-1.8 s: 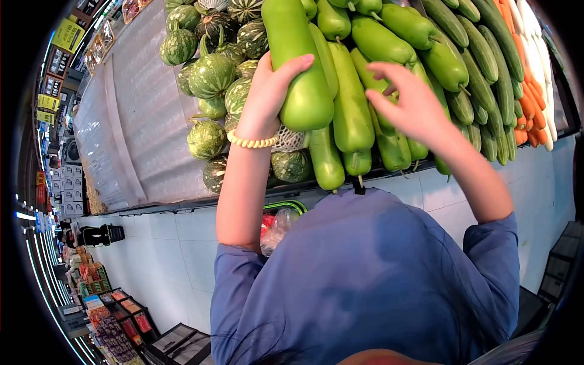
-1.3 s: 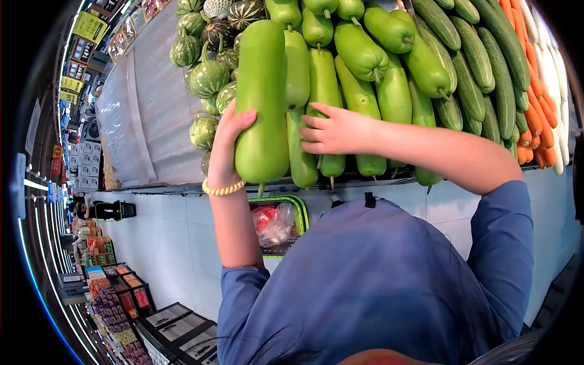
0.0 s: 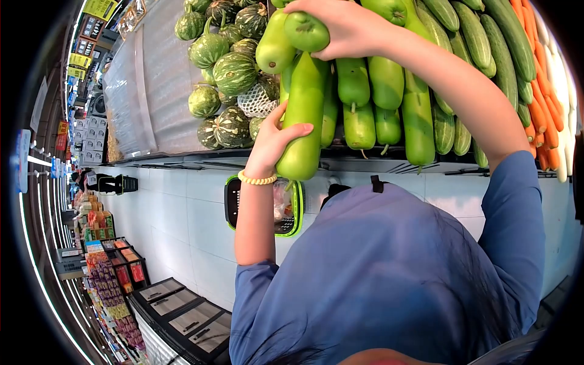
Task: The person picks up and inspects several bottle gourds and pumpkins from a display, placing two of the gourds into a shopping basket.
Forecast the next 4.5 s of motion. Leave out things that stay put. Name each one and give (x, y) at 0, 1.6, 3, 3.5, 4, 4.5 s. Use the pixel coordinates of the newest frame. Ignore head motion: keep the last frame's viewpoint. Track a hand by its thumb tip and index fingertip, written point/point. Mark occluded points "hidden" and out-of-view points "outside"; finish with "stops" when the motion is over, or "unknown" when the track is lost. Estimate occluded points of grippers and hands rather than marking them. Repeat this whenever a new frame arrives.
large thick bottle gourd: (304, 117) (311, 91) (306, 66) stops
long speckled bottle gourd: (307, 30) outside (465, 43) (296, 65) (282, 91) (265, 80)
left hand: (312, 126)/(305, 101) (320, 95)/(308, 73) (396, 130)/(336, 19) (246, 88)/(302, 19) (210, 108)/(264, 8) (192, 96)/(255, 4)

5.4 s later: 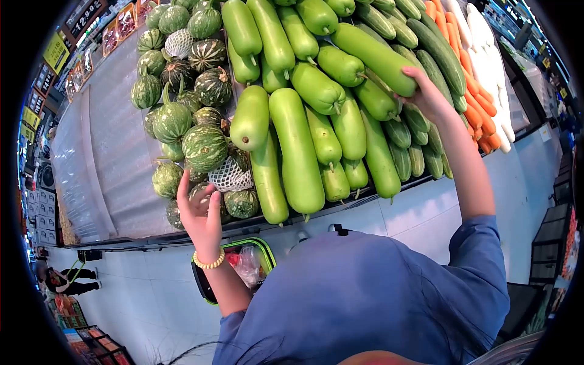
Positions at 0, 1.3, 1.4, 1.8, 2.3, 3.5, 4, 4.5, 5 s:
long speckled bottle gourd: (376, 57) (358, 50) stops
slender bottle gourd with dark scratches: (375, 99) (375, 99) (375, 99) (375, 99) (391, 94) (430, 86) (435, 143) (469, 150) (470, 132)
left hand: (207, 193)/(188, 174) (252, 173)/(238, 144) (265, 172)/(245, 138) (331, 108)/(331, 73) (376, 78)/(399, 72) (361, 68)/(395, 59) (357, 80)/(392, 81) (420, 146)/(451, 124) (442, 127)/(443, 109)
right hand: (406, 66)/(395, 75) (453, 175)/(420, 151) (418, 159)/(425, 141) (375, 119)/(386, 85) (384, 115)/(385, 88) (449, 123)/(446, 97) (474, 198)/(450, 180) (490, 163)/(464, 153) (467, 184)/(437, 171)

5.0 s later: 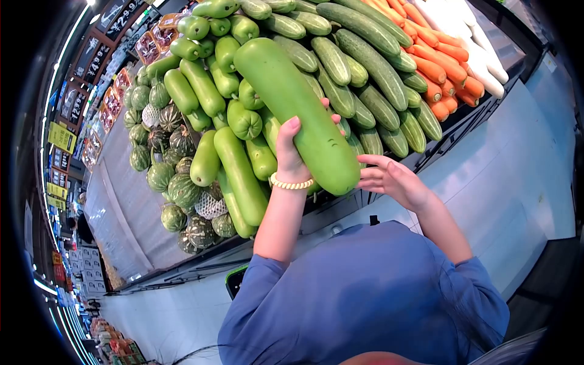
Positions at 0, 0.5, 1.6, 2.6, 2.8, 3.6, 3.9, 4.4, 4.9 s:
slender bottle gourd with dark scratches: (297, 114) (340, 143) (330, 160) (348, 181) (321, 168) (363, 166) (381, 160) (389, 184) (390, 206)
long straight tapered bottle gourd: (322, 159) (322, 159) (322, 159) (322, 159) (322, 159) (322, 159) (322, 159) (317, 145) (322, 142)
left hand: (293, 119)/(318, 92) (299, 131)/(333, 111) (314, 165)/(322, 128) (366, 221)/(296, 127) (310, 180)/(273, 120) (340, 195)/(326, 183) (344, 187)/(345, 186) (332, 170)/(342, 174) (324, 149)/(343, 163)
right hand: (390, 162)/(360, 156) (374, 201)/(375, 135) (379, 216)/(369, 159) (420, 190)/(405, 110) (389, 203)/(406, 178) (418, 203)/(385, 201) (425, 198)/(395, 201) (435, 220)/(409, 210) (416, 243)/(408, 222)

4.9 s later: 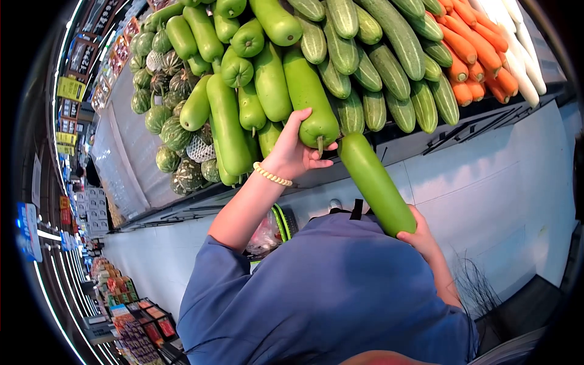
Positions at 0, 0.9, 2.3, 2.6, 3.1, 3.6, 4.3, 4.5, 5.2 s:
slender bottle gourd with dark scratches: (377, 184) (338, 148) (327, 132) (329, 137) (324, 126) (322, 120) (318, 128) stops
long straight tapered bottle gourd: (308, 98) (276, 88) (258, 44) (263, 76) (100, 119) (112, 170) (101, 175) (107, 159) (159, 166)
plump curved bottle gourd: (272, 84) (272, 84) (272, 84) (272, 84) (272, 84) (272, 84) (253, 100) (249, 100) (265, 99)
left hand: (307, 106)/(330, 125) (277, 77)/(305, 105) (293, 70)/(278, 30) (287, 98)/(280, 51) (112, 112)/(100, 63) (111, 197)/(95, 154) (115, 161)/(101, 167) (117, 144)/(104, 151) (158, 149)/(156, 153)
right hand: (396, 234)/(396, 206) (333, 170)/(347, 155) (329, 166)/(345, 158) (325, 168)/(343, 160) (318, 165)/(342, 148) (317, 162)/(341, 140) (263, 126)/(272, 85) (264, 128)/(264, 86) (286, 129)/(311, 86)

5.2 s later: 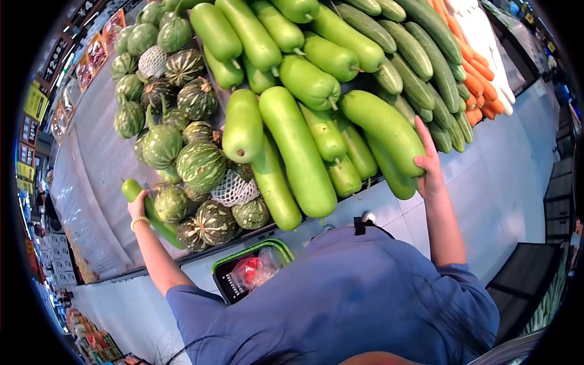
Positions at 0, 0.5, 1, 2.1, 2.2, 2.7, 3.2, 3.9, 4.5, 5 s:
slender bottle gourd with dark scratches: (391, 171) (391, 171) (391, 171) (360, 172) (371, 169) (390, 138) (369, 114) (362, 114) stops
plump curved bottle gourd: (387, 128) (471, 121) (499, 106) (496, 114) (494, 115) (486, 120) (478, 128) (464, 168) (461, 161) (490, 169)
left hand: (145, 190)/(141, 196) (140, 197)/(133, 203) (399, 189)/(423, 158) (324, 224)/(331, 166) (375, 212)/(350, 161) (406, 162)/(422, 153) (387, 143)/(403, 132) (349, 160)/(393, 118) (310, 175)/(328, 119) (426, 218)/(378, 114)
right hand: (418, 159)/(413, 119) (487, 173)/(468, 138) (513, 150)/(500, 120) (510, 148)/(496, 122) (509, 148)/(494, 121) (507, 148)/(487, 123) (500, 152)/(474, 121) (451, 185)/(435, 137) (444, 169)/(435, 130) (433, 157)/(440, 126)

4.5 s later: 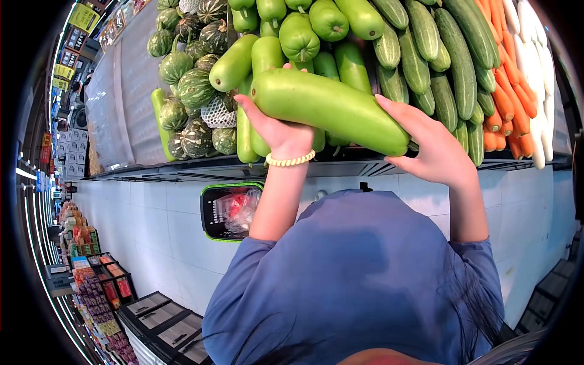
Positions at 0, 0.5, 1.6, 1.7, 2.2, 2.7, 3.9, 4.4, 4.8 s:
long straight tapered bottle gourd: (162, 124) (162, 124) (162, 124) (162, 124) (160, 126) (118, 160) (131, 166) (113, 129) outside
plump curved bottle gourd: (328, 108) (328, 112) (345, 120) (306, 129) (227, 162) (178, 136) (157, 150) (199, 150) (393, 196)
left hand: (228, 101)/(272, 63) (246, 149)/(267, 52) (143, 144)/(130, 147) (152, 136)/(140, 139) (163, 118)/(162, 123) (111, 166)/(119, 142) (122, 173)/(133, 148) (105, 123)/(120, 105) outside
right hand: (394, 155)/(380, 97) (396, 141)/(400, 101) (385, 87)/(315, 69) (342, 103)/(284, 79) (237, 147)/(215, 121) (176, 102)/(166, 119) (148, 148)/(159, 140) (198, 147)/(199, 132) (408, 220)/(414, 157)

